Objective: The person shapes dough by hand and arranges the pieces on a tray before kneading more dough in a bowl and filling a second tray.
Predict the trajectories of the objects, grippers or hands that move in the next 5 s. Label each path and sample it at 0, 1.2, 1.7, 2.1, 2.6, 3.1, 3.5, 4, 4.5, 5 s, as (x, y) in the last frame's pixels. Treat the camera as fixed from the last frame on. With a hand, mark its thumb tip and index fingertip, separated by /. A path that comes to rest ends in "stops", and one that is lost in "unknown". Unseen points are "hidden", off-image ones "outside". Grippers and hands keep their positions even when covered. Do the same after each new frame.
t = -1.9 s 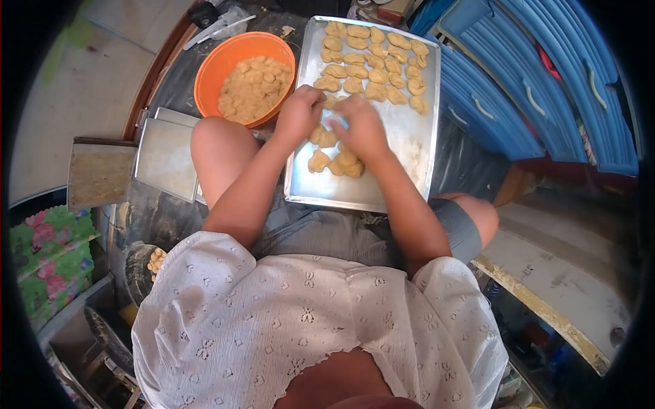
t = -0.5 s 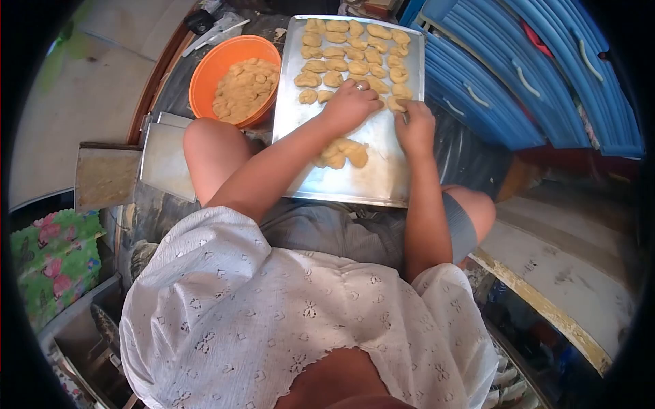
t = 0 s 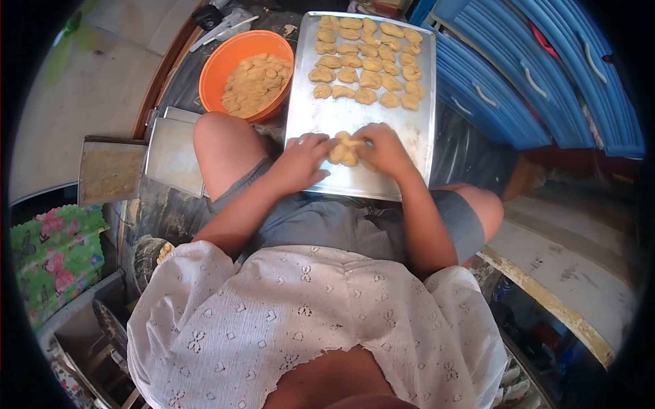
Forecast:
oval dough piece: hidden hidden hidden hidden (335, 151) (307, 129) (315, 125) (317, 124) (319, 124) hidden
small round dough piece: hidden hidden hidden hidden (350, 153) (350, 153) (348, 151) (370, 124) hidden hidden
left hand: (326, 166)/(333, 145) (355, 123)/(358, 113) (365, 121)/(366, 113) (381, 125)/(386, 111) (329, 164)/(337, 134) (306, 134)/(308, 120) (313, 132)/(315, 118) (328, 136)/(335, 118) (313, 136)/(313, 123) (262, 91)/(253, 80)
right hand: (356, 149)/(354, 136) (365, 140)/(374, 137) (392, 119)/(392, 112) (377, 167)/(378, 159) (367, 142)/(370, 121) (344, 133)/(345, 119) (329, 153)/(338, 130) (359, 138)/(359, 127) (343, 137)/(337, 122) (270, 86)/(259, 68)

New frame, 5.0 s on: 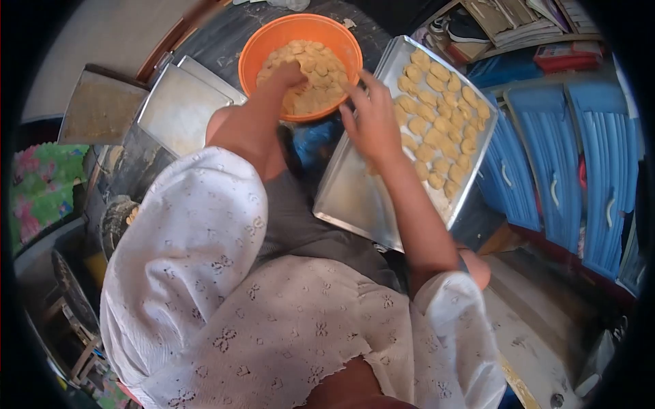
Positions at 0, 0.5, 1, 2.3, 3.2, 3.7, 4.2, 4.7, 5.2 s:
handful of dough pieces: hidden (317, 78) (319, 81) (367, 214) (354, 195) (348, 184) (339, 191) (353, 198) (380, 217)
plump dough piece: hidden hidden hidden hidden (429, 219) (445, 208) stops
left hand: (305, 85)/(298, 66) (313, 91)/(313, 60) (310, 93)/(311, 82) (368, 212)/(372, 194) (365, 199)/(362, 180) (355, 193)/(353, 172) (349, 186)/(347, 172) (360, 201)/(363, 188) (388, 221)/(396, 207)
right hand: (348, 108)/(346, 84) (319, 90)/(324, 63) (315, 96)/(322, 78) (376, 222)/(388, 203) (429, 224)/(435, 220) (439, 210)/(446, 208) (373, 204)/(378, 193) (377, 230)/(378, 221) (397, 212)/(402, 204)

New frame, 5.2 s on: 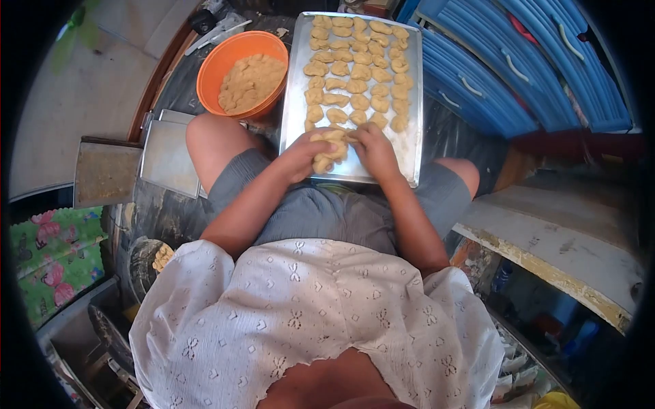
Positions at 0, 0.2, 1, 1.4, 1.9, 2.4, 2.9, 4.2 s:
handful of dough pieces: (329, 148) (330, 147) (341, 155) (340, 157) (347, 160) (332, 160) (309, 162) (302, 175)
oblong dough piece: hidden hidden (358, 154) (391, 139) (374, 139) stops
lumpy dough piece: hidden hidden hidden hidden (367, 149) (397, 142) stops
left hand: (335, 147)/(343, 136) (336, 137)/(341, 133) (342, 147)/(350, 139) (338, 138)/(351, 141) (349, 157)/(354, 144) (336, 156)/(339, 143) (310, 148)/(315, 143) (301, 165)/(314, 144)
right hand: (353, 145)/(353, 135) (355, 146)/(357, 128) (361, 149)/(366, 138) (385, 138)/(392, 132) (374, 147)/(374, 136) (398, 148)/(399, 137) (396, 132)/(400, 116) (318, 171)/(311, 157)

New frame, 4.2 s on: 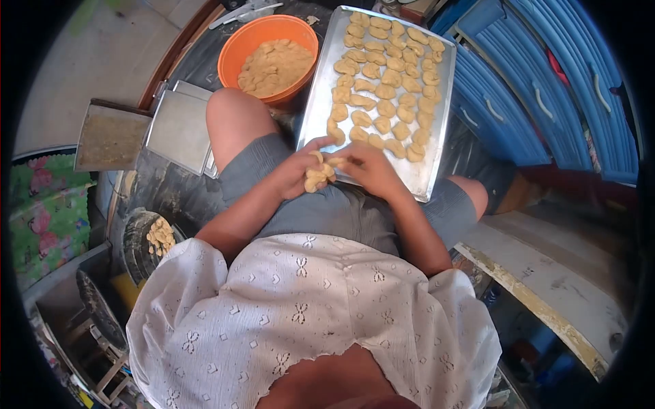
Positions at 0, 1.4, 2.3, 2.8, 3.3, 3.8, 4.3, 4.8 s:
handful of dough pieces: (319, 174) (333, 144) hidden hidden hidden hidden hidden hidden
round dough piece: (336, 162) (351, 161) stops
yellow dough lump: hidden hidden hidden hidden hidden hidden (446, 167) (412, 169)
left hand: (320, 164)/(335, 144) (345, 153)/(348, 143) (356, 175)/(370, 166) (320, 88)/(321, 79) (251, 65)/(256, 65) (273, 32)/(276, 41) (382, 178)/(390, 174) (385, 178)/(392, 173)
right hand: (336, 172)/(331, 157) (398, 171)/(409, 160) (394, 179)/(396, 169) (376, 163)/(381, 148) (272, 76)/(269, 73) (265, 46)/(269, 43) (444, 176)/(448, 162) (409, 177)/(413, 171)

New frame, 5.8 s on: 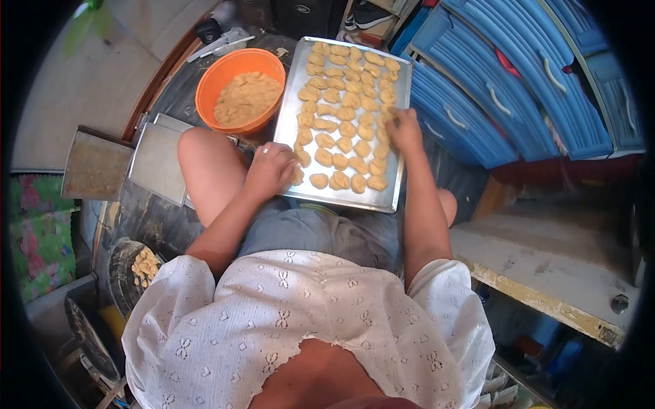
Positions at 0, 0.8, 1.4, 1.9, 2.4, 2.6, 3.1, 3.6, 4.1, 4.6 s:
left hand: (294, 166)/(294, 158) (288, 180)/(287, 169) (295, 161)/(295, 150) (299, 156)/(295, 141) (306, 153)/(301, 126) (307, 155)/(303, 130) (306, 154)/(303, 132) (307, 155)/(303, 133) (316, 168)/(308, 133) (338, 183)/(338, 148)
right hand: (386, 120)/(393, 110) (307, 161)/(304, 150) (309, 141)/(305, 134) (306, 128)/(307, 124) (308, 106)/(307, 103) (303, 100)/(306, 100) (319, 83)/(321, 79) (303, 74)/(311, 63) (308, 107)/(329, 83) (351, 146)/(371, 123)

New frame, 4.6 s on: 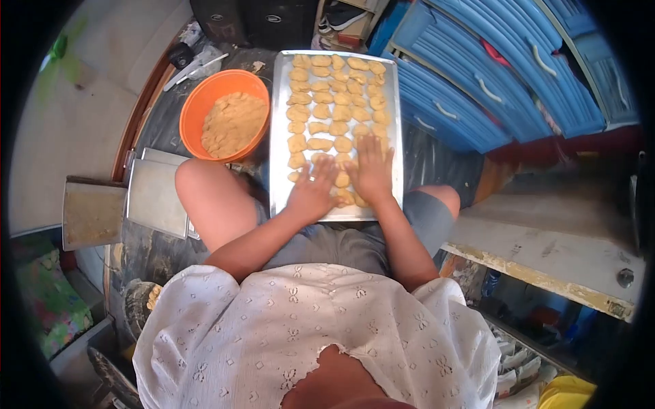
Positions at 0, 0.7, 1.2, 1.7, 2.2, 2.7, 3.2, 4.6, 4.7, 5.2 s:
left hand: (341, 200)/(336, 165) (330, 160)/(318, 131) (335, 161)/(325, 131) unknown
right hand: (349, 160)/(366, 133) (371, 78)/(376, 75) (370, 105)/(370, 94) (363, 110)/(374, 91) (332, 151)/(338, 124) (317, 99)/(327, 77) (354, 92)/(353, 87) (361, 117)/(355, 112) (359, 121)/(354, 110) (350, 156)/(358, 132)

